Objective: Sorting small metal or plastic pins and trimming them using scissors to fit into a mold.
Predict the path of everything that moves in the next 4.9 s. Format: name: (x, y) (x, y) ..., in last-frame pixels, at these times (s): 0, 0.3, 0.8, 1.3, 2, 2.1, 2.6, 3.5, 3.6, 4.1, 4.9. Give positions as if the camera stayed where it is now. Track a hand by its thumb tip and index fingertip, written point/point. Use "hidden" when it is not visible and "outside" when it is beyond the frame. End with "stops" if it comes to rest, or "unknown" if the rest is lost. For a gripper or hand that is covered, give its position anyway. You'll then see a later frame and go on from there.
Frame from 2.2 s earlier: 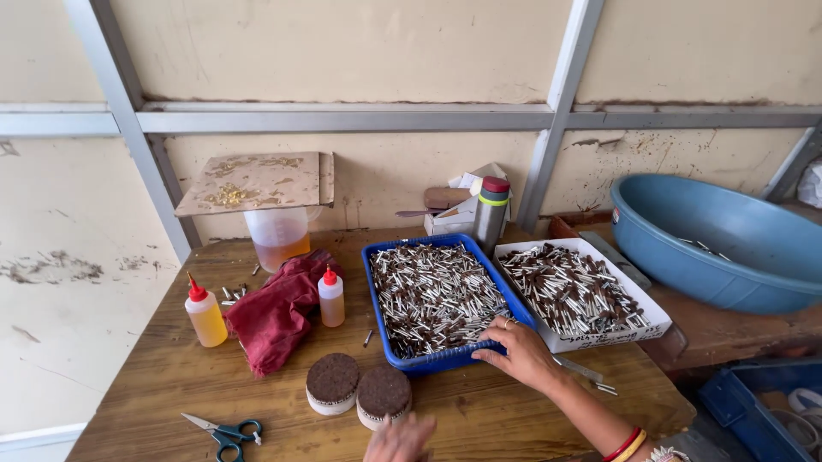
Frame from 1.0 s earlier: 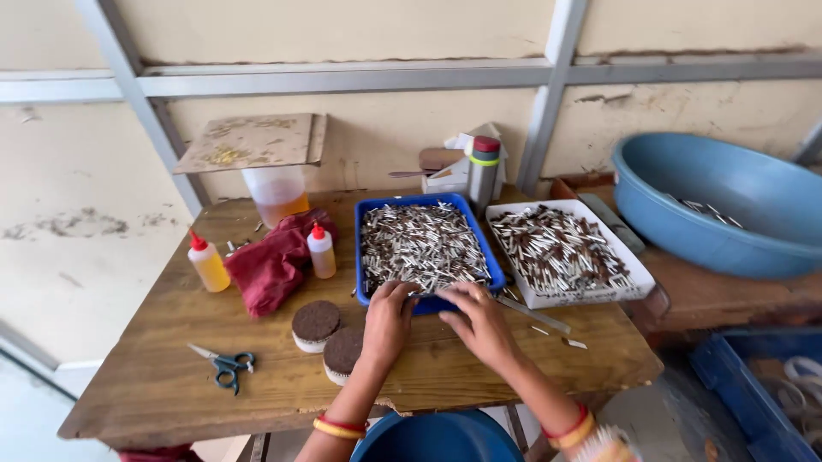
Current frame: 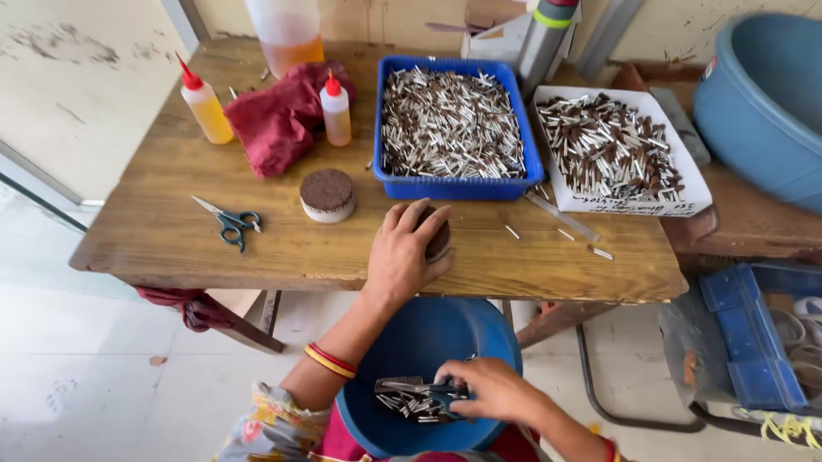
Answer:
teal-handled scissors: (437, 391) (489, 242) (442, 256) (472, 227) (465, 227) (468, 225) (466, 227) (464, 228) (463, 230) (496, 205) (496, 205)
left hand: (446, 257)/(446, 210) (446, 267)/(416, 190) (429, 272)/(386, 179) (438, 271)/(400, 186) (434, 270)/(405, 193) (429, 271)/(405, 192) (434, 272)/(404, 192) (431, 277)/(406, 191) (434, 276)/(405, 192) (426, 216)/(434, 198) (393, 192)/(437, 201)
right hand: (457, 407)/(445, 381) (499, 276)/(498, 244) (466, 264)/(455, 235) (479, 247)/(474, 222) (476, 244)/(468, 222) (479, 243)/(466, 221) (475, 244)/(465, 221) (476, 244)/(466, 225) (473, 246)/(463, 223) (431, 253)/(431, 193) (418, 257)/(434, 180)

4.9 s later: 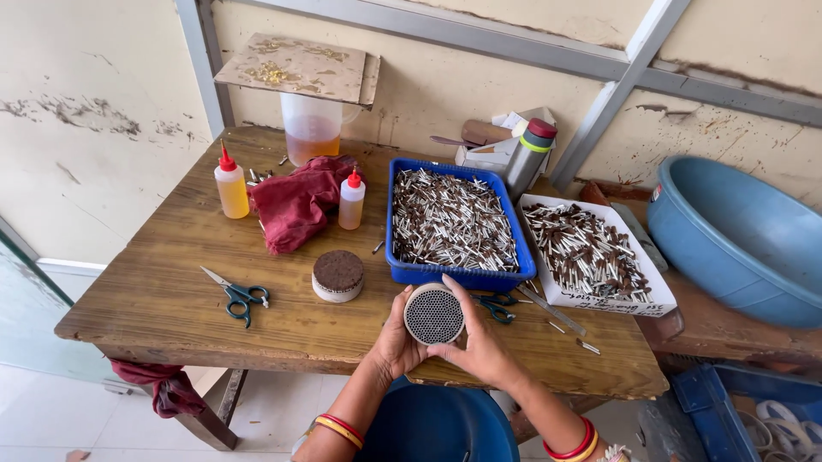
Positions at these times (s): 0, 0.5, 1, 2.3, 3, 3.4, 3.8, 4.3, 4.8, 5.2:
right hand: (431, 348)/(448, 277) (415, 347)/(438, 282) (426, 335)/(462, 285) (445, 314)/(442, 286) (444, 319)/(442, 289) (428, 318)/(436, 288) stops

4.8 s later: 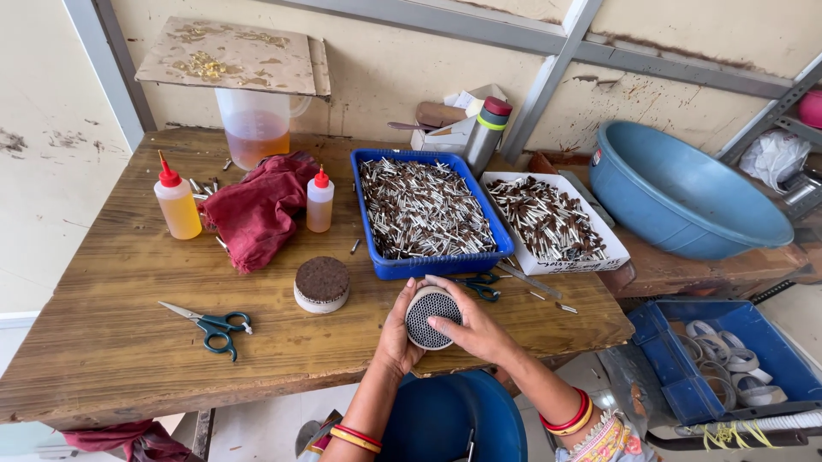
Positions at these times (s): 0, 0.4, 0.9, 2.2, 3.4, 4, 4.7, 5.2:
single small metal pin: hidden hidden hidden hidden (455, 298) (445, 321) (447, 333) (478, 333)
left hand: (409, 284)/(431, 285) (411, 285)/(430, 287) (417, 286)/(436, 290) (410, 286)/(428, 287) (452, 308)/(436, 303) (446, 320)/(452, 337) (459, 338)/(458, 352) (432, 345)/(441, 364)
right hand: (429, 322)/(427, 280) (429, 319)/(427, 282) (445, 319)/(440, 280) (443, 310)/(450, 297) (477, 298)/(475, 294) (463, 317)/(454, 321) (464, 325)/(462, 337) (497, 310)/(490, 311)

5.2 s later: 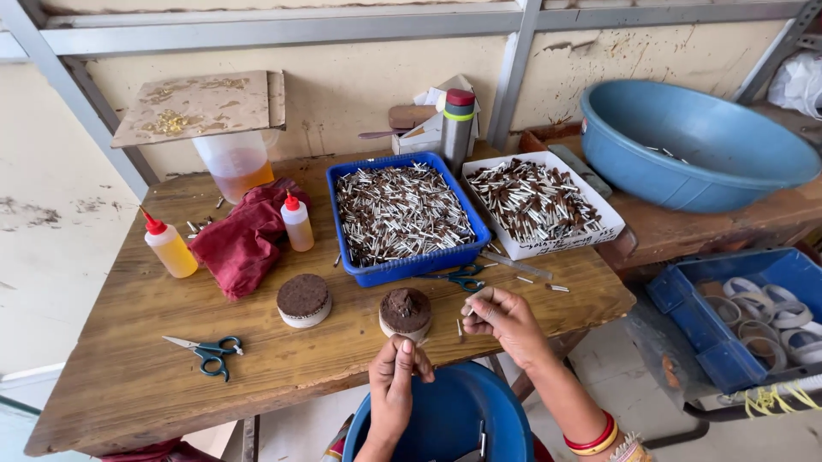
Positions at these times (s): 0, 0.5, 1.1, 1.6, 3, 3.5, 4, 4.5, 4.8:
round brown-topped pin bundle: (304, 300) (304, 300) (304, 300) (304, 300) (311, 298) (475, 410) (518, 416) stops
single small metal pin: (460, 329) (459, 335) (441, 348) (436, 341) hidden hidden hidden hidden hidden
left hand: (404, 347)/(416, 364) (312, 403)/(287, 378) (437, 352)/(435, 342) (434, 355)/(430, 336) (332, 299)/(311, 281) (440, 388)/(479, 385) (515, 433)/(499, 392) (522, 451)/(500, 392) (520, 451)/(500, 393)
right hand: (477, 304)/(470, 305) (465, 335)/(460, 330) (447, 350)/(443, 348) (444, 342)/(439, 346) (414, 356)/(405, 330) (469, 458)/(480, 362) (510, 454)/(526, 378) stops

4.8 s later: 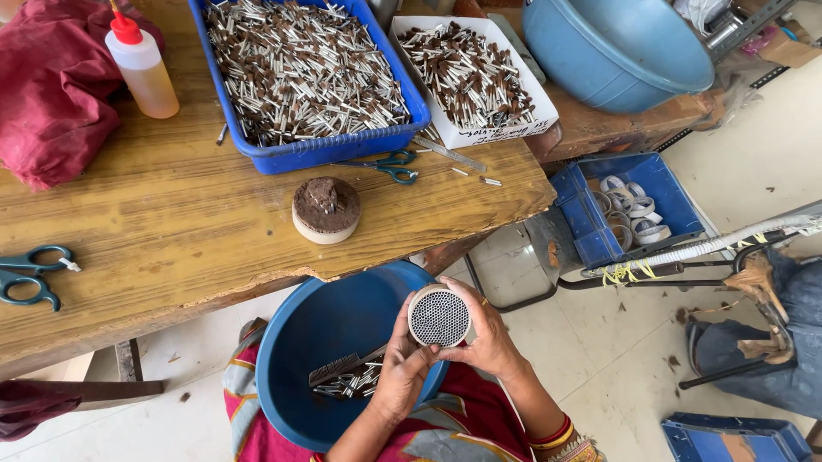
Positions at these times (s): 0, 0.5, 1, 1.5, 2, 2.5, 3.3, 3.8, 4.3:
left hand: (436, 351)/(415, 295) (430, 337)/(414, 292) (423, 344)/(414, 294) (421, 349)/(413, 296) (421, 348)/(413, 294) (419, 348)/(411, 294) (416, 345)/(411, 294) (404, 330)/(411, 293) (412, 339)/(410, 294)

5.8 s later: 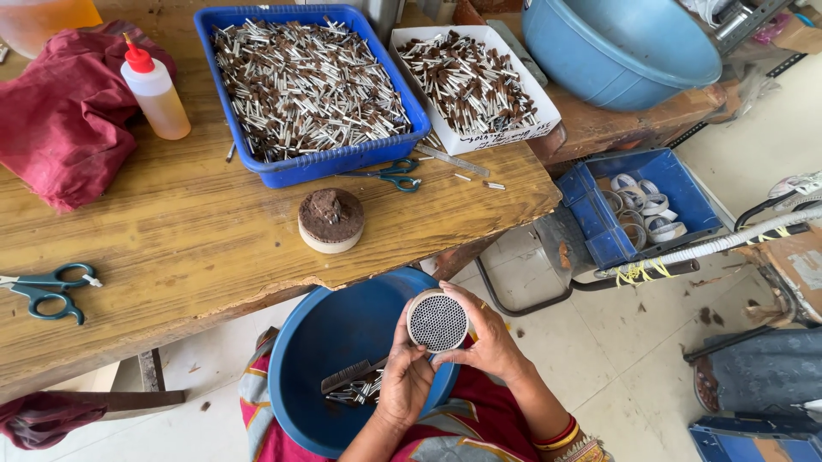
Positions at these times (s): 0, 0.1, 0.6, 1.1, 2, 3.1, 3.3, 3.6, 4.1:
round brown-topped pin bundle: (438, 321) (438, 321) (434, 320) (339, 273) (201, 226) stops
handful of brown-tipped metal pins: hidden hidden hidden hidden hidden (365, 364) (366, 361) (362, 356) (343, 355)
left hand: (421, 348)/(415, 299) (421, 348)/(415, 298) (419, 349)/(413, 299) (342, 308)/(304, 264) (358, 217)/(350, 197) (366, 345)/(368, 341) (359, 339)/(360, 337) (365, 331)/(361, 330) (337, 335)/(338, 333)
right hand: (434, 365)/(447, 286) (433, 365)/(447, 286) (432, 366)/(445, 287) (421, 345)/(436, 273) (342, 261)/(361, 180) (383, 382)/(384, 340) (388, 356)/(388, 340) (391, 350)/(376, 350) (376, 369)/(373, 360)

